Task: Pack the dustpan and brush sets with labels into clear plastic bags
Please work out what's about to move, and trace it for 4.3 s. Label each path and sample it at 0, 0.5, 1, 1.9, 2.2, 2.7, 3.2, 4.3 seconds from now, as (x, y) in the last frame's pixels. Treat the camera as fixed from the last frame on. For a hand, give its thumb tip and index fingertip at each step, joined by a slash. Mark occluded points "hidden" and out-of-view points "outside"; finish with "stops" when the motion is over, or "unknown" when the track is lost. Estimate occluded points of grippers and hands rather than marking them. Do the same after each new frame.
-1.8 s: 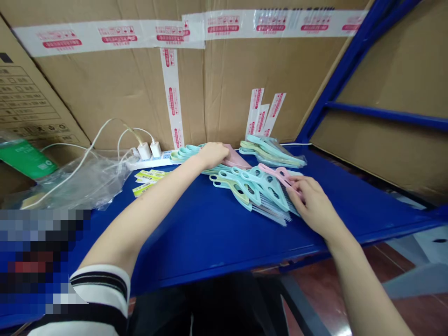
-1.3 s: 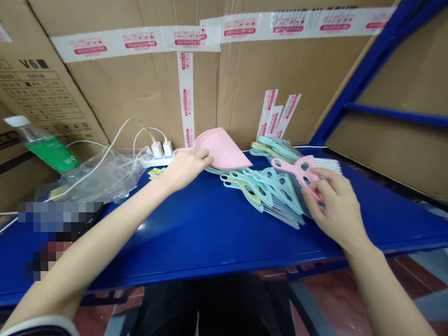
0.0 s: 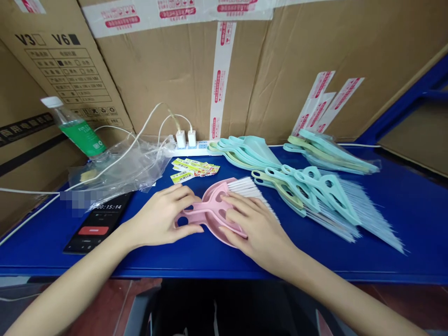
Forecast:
pink brush with white bristles: (230, 204) (225, 208) (230, 216) (231, 215) (231, 216) (231, 216) (232, 217) (224, 217)
left hand: (204, 226)/(202, 205) (201, 216)/(203, 213) (199, 207)/(200, 210) (204, 209)/(193, 211) (205, 208)/(192, 212) (207, 210)/(193, 212) (204, 209)/(201, 204) (190, 204)/(190, 211)
right hand: (223, 222)/(223, 225) (216, 236)/(217, 236) (224, 234)/(209, 202) (228, 229)/(211, 202) (228, 228)/(211, 202) (227, 229)/(210, 202) (228, 235)/(215, 197) (238, 206)/(228, 199)

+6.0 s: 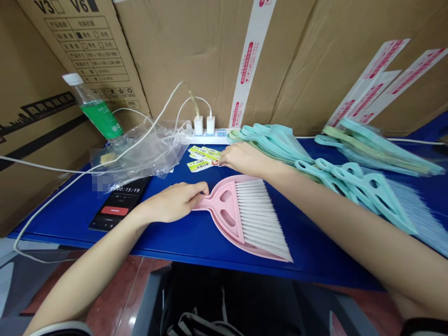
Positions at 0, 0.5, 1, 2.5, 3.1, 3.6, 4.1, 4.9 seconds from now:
pink dustpan: (240, 220) (240, 220) (239, 222) (238, 221) (237, 223) (240, 221) (249, 217) (248, 216)
pink brush with white bristles: (240, 212) (240, 212) (239, 213) (237, 212) (237, 214) (240, 212) (249, 209) (248, 209)
yellow-green product label: (208, 156) (228, 158) hidden (262, 213) (263, 216) (265, 215) (272, 211) (271, 211)
left hand: (204, 195)/(199, 204) (204, 195)/(201, 203) (207, 196)/(204, 204) (210, 195)/(206, 203) (209, 194)/(208, 202) (209, 194)/(210, 200) (216, 191)/(217, 197) (168, 167)/(173, 162)
right hand: (219, 158)/(221, 166) (242, 160)/(239, 167) unknown

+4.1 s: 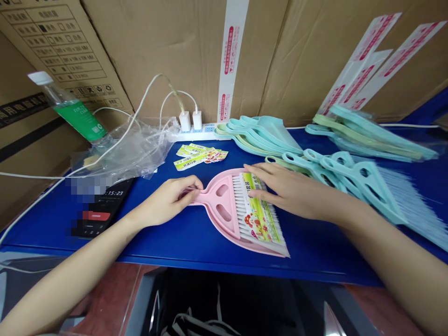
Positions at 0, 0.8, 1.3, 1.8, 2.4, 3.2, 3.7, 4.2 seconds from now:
pink dustpan: (237, 215) (235, 214) (237, 213) (237, 211) (237, 204) (256, 195) (270, 189) (245, 198)
pink brush with white bristles: (237, 206) (235, 207) (236, 205) (235, 203) (236, 197) (254, 188) (268, 181) (246, 189)
yellow-green product label: (258, 208) (257, 208) (257, 208) (251, 207) (253, 200) (257, 194) (259, 190) (235, 198)
clear plastic bag: hidden (138, 151) (138, 151) (138, 150) (167, 157) (173, 168) (182, 183) (169, 191)
left hand: (198, 191)/(200, 197) (149, 169)/(157, 162) (147, 169)/(150, 159) (149, 165)/(154, 162) (178, 181)/(185, 184) (174, 197)/(190, 196) (201, 199)/(186, 208) (209, 194)/(211, 185)
right hand: (246, 192)/(237, 169) (255, 167)/(250, 177) (255, 163)/(257, 171) (246, 162)/(247, 173) (245, 175)/(241, 158) unknown

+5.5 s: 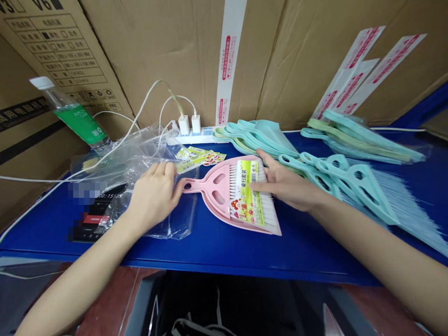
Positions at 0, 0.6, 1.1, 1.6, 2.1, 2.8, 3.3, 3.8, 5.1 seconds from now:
pink dustpan: (234, 196) (240, 195) (238, 195) (234, 197) (232, 199) (229, 201) (229, 201) (219, 199) (220, 198)
pink brush with white bristles: (232, 190) (238, 189) (235, 189) (232, 192) (230, 193) (227, 195) (227, 195) (218, 194) (218, 194)
yellow-green product label: (247, 192) (258, 191) (255, 191) (251, 193) (246, 198) (245, 200) (244, 199) (236, 196) (237, 198)
clear plastic bag: (155, 203) (168, 193) (188, 192) (203, 199) (204, 200) (207, 202) (207, 202) (211, 202) (220, 203)
left hand: (183, 179)/(174, 177) (177, 180)/(176, 187) (168, 172)/(171, 171) (172, 181)/(174, 184) (177, 183)/(174, 188) (173, 183)/(171, 188) (173, 185)/(169, 188) (165, 184)/(162, 188) (166, 184)/(161, 193)
right hand: (243, 185)/(257, 152) (251, 183)/(260, 143) (249, 187)/(259, 143) (245, 190)/(256, 147) (240, 181)/(251, 153) (240, 195)/(229, 176) (238, 188)/(233, 173) (238, 189)/(237, 171) (242, 198)/(231, 190)

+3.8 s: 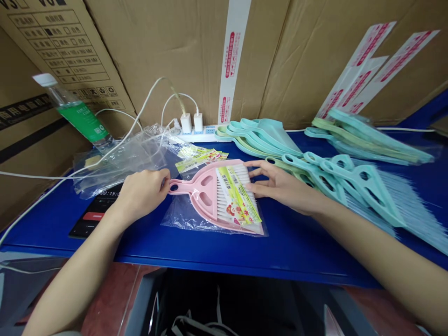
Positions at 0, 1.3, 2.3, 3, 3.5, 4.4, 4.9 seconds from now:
right hand: (240, 188)/(238, 170) (244, 197)/(232, 189) (242, 199)/(233, 188) (242, 199)/(234, 191) (252, 188)/(239, 186) (254, 194)/(243, 182) (255, 197)/(246, 181)

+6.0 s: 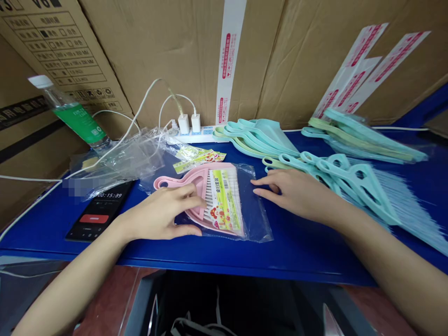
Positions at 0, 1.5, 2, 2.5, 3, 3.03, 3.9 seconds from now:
left hand: (202, 233)/(202, 214) (185, 213)/(200, 220) stops

